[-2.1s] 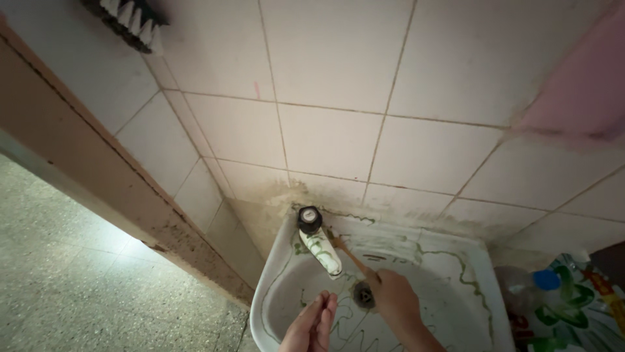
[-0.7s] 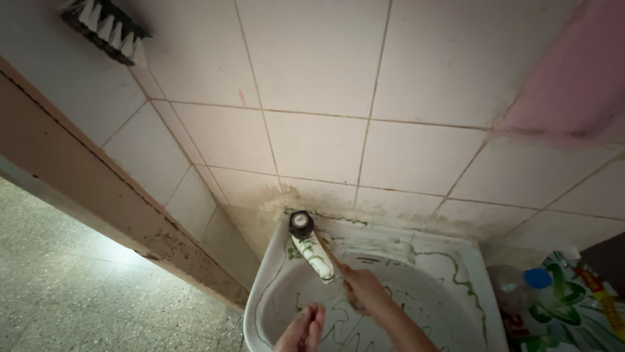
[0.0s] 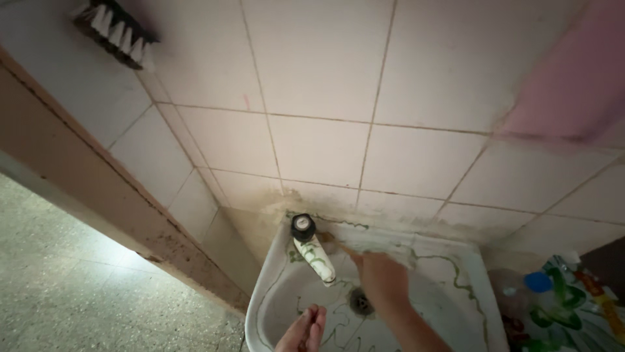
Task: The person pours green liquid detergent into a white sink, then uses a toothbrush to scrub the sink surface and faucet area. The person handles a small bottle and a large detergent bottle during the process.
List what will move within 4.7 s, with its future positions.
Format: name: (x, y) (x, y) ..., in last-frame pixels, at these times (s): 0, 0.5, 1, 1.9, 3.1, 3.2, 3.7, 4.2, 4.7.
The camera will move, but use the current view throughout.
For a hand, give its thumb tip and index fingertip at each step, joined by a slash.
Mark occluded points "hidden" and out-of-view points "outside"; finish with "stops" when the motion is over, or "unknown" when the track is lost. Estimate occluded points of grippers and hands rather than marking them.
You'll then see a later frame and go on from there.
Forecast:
orange toothbrush: (345, 249) (333, 237) (342, 242) (340, 239) (384, 229) (373, 230) (353, 229) (344, 226) (427, 239)
left hand: (303, 314)/(310, 310) (293, 317)/(301, 311) (289, 325)/(297, 320) (291, 323)/(299, 318) (296, 317)/(304, 313) (299, 317)/(307, 314) (299, 320)/(307, 315) (316, 321)/(323, 317) (321, 323)/(329, 318)
right hand: (353, 256)/(364, 265) (329, 237)/(348, 248) (350, 248)/(365, 259) (352, 249)/(363, 252) (399, 239)/(409, 241) (389, 238)/(398, 244) (366, 236)/(375, 244) (356, 230)/(363, 237) (440, 248)/(445, 258)

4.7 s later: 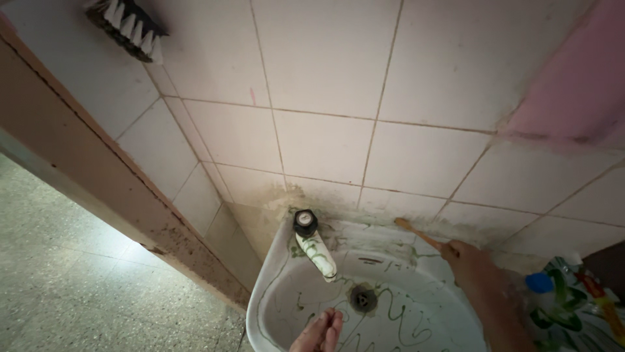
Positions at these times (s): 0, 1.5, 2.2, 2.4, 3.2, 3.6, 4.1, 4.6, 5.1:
orange toothbrush: (426, 238) (426, 250) (444, 255) (397, 245) (396, 243) (419, 248) (423, 245) (347, 221) (391, 231)
left hand: (319, 319)/(327, 315) (327, 318)/(336, 313) (336, 316)/(349, 314) (337, 322)/(348, 314) (328, 325)/(339, 320) (321, 322)/(330, 318) (318, 321)/(325, 315) (312, 316)/(321, 311) (311, 316)/(319, 313)
right hand: (439, 246)/(444, 256) (439, 266)/(437, 274) (442, 272)/(433, 287) (388, 262)/(381, 271) (396, 257)/(385, 269) (414, 261)/(400, 272) (443, 256)/(447, 269) (364, 225)/(374, 234) (405, 236)/(413, 244)

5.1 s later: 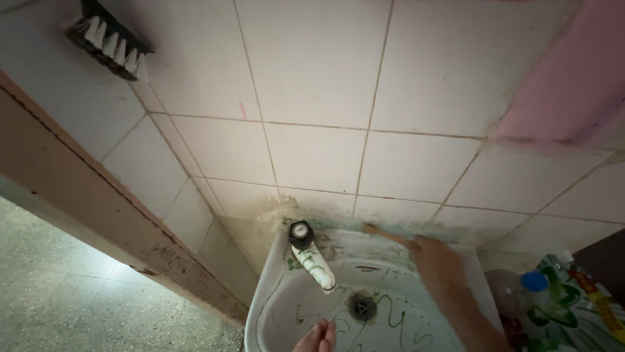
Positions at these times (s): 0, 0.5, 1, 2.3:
orange toothbrush: (393, 237) (404, 237) (353, 232) (406, 235)
right hand: (407, 241)/(415, 248) (423, 242)/(430, 253) (367, 238)/(377, 251) (423, 240)/(429, 241)

